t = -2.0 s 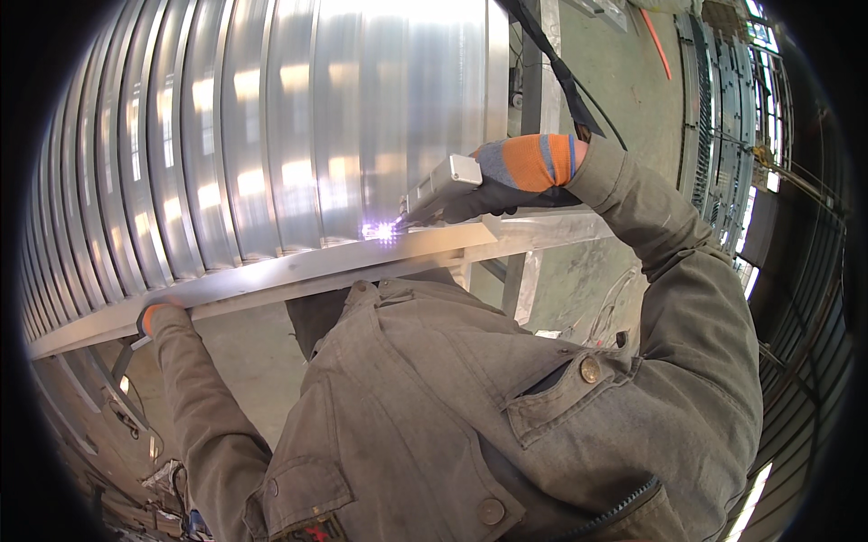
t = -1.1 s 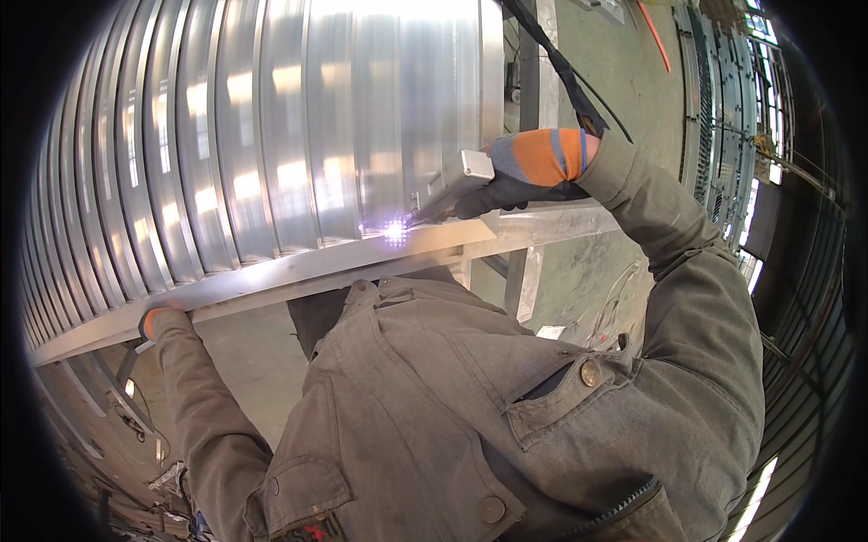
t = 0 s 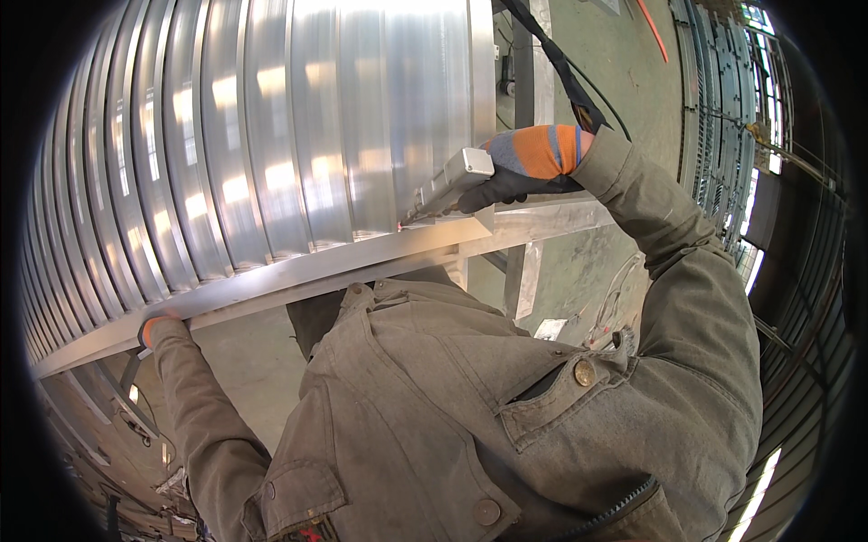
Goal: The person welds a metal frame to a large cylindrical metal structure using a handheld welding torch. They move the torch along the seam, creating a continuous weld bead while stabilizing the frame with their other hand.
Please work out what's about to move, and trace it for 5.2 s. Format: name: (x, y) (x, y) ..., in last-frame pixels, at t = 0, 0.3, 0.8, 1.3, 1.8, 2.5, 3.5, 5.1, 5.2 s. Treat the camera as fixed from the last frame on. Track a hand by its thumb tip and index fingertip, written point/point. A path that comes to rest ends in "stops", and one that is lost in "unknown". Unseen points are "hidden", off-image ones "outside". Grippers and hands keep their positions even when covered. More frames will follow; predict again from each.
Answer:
silver handheld welding torch with black cable: (457, 180) (457, 181) (459, 181) (466, 178) (477, 177) (484, 177) (485, 183) (492, 179) (491, 179)
right hand: (465, 211)/(478, 199) (463, 212)/(471, 199) (468, 211)/(462, 198) (476, 209)/(470, 195) (483, 209)/(482, 195) (489, 207)/(504, 197) (498, 211)/(521, 193) stops

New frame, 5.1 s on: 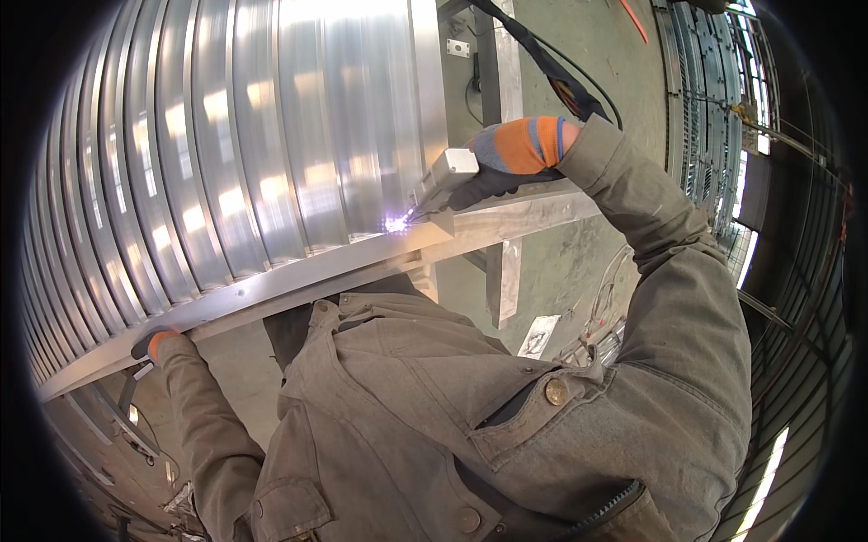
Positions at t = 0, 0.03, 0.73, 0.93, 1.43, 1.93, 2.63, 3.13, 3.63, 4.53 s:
silver handheld welding torch with black cable: (445, 180) (444, 180) (455, 174) (457, 174) (461, 173) (465, 166) (438, 180) (436, 182) (438, 181) (454, 176)
right hand: (455, 210)/(480, 191) (456, 210)/(479, 190) (461, 205)/(482, 189) (463, 205)/(480, 189) (471, 204)/(484, 189) (473, 197)/(482, 186) (449, 208)/(465, 193) (445, 212)/(460, 195) (450, 210)/(463, 194) (464, 207)/(474, 191)

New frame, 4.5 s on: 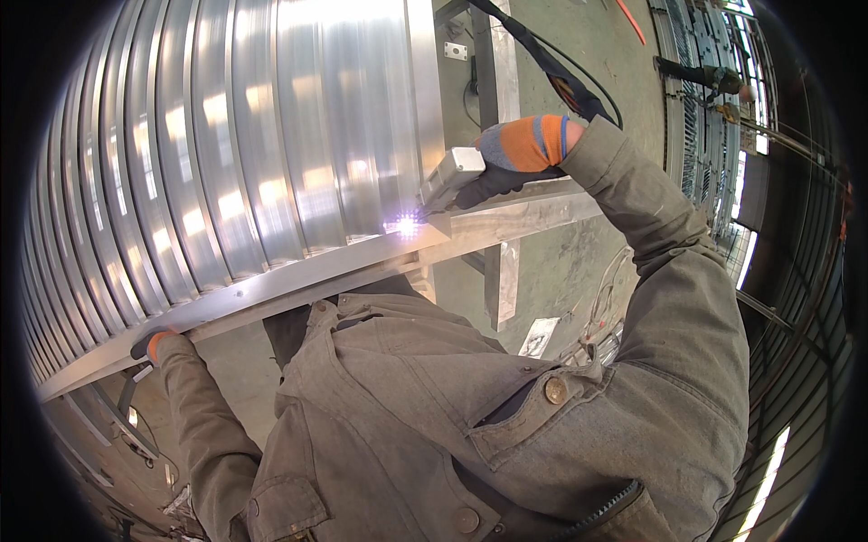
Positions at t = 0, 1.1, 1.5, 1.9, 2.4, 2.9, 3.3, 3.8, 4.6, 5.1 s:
silver handheld welding torch with black cable: (453, 178) (458, 180) (528, 245) (675, 429) (619, 453) (594, 397) (577, 404) (630, 368) (553, 261) (519, 250)
right hand: (463, 208)/(474, 192) (477, 225)/(473, 183) (494, 276)/(528, 229) (670, 438)/(682, 393) (607, 462)/(616, 428) (590, 405)/(581, 388) (581, 406)/(570, 393) (629, 368)/(622, 353) (540, 296)/(533, 263) (514, 278)/(507, 251)

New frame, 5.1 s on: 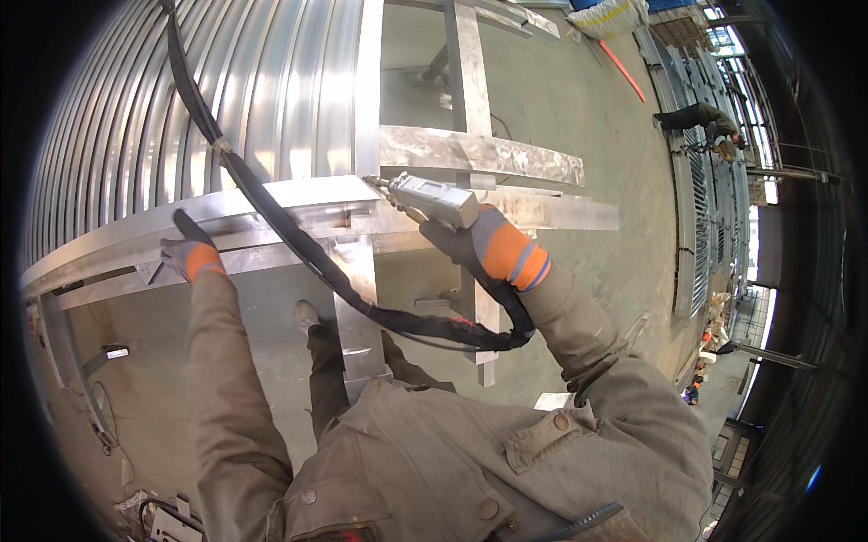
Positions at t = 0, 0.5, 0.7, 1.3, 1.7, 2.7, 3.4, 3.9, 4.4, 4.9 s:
left hand: (178, 212)/(160, 242) (181, 229)/(175, 247) stops
right hand: (427, 231)/(426, 211) (431, 223)/(424, 193) stops

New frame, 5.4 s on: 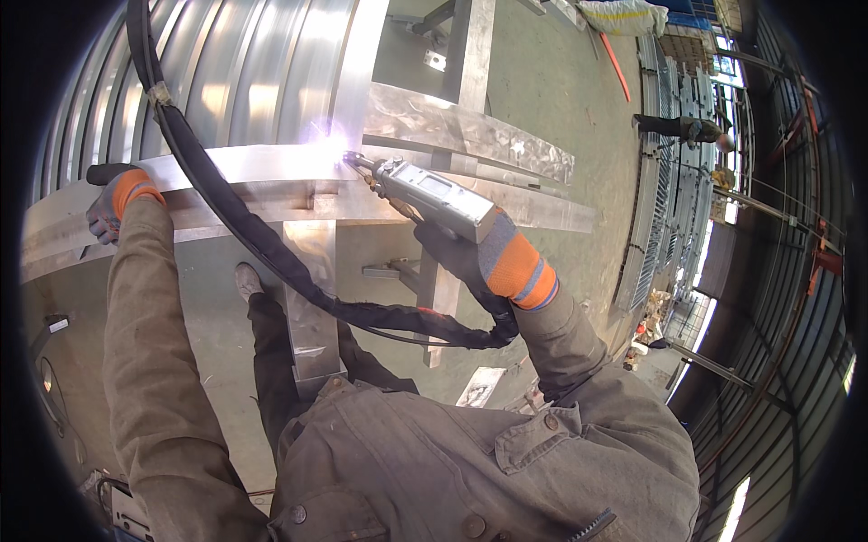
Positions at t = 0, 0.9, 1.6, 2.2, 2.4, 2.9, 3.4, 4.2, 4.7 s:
silver handheld welding torch with black cable: (438, 199) (441, 203) (443, 206) (443, 208) (443, 208) (444, 209) (451, 216) (435, 208) (434, 195)
right hand: (424, 230)/(416, 193) (426, 236)/(419, 201) (428, 240)/(421, 203) (430, 245)/(423, 206) (429, 244)/(423, 205) (428, 244)/(422, 204) (430, 252)/(429, 237) (419, 241)/(418, 227) (415, 228)/(415, 216)

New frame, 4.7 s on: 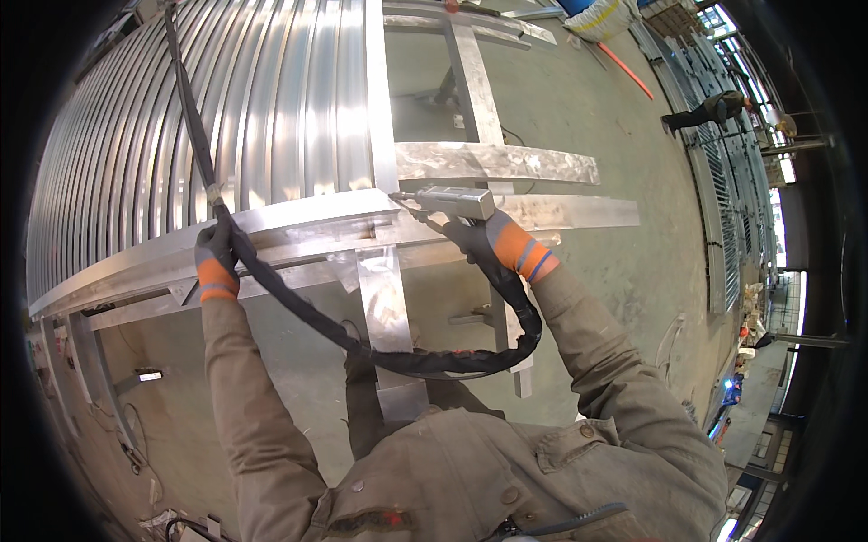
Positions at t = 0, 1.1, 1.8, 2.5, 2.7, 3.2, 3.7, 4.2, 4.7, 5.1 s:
silver handheld welding torch with black cable: (454, 203) (459, 211) (462, 212) (465, 214) (466, 215) (473, 220) (483, 227) (469, 209) (453, 202) (452, 201)
left hand: (226, 215)/(228, 224) (283, 217)/(265, 240) stops
right hand: (443, 227)/(449, 226) (456, 238)/(450, 215) (457, 239)/(451, 212) (460, 239)/(453, 217) (462, 241)/(453, 217) (467, 246)/(460, 223) (474, 254)/(469, 230) (460, 234)/(455, 215) (446, 225)/(450, 220) (445, 227)/(449, 220)

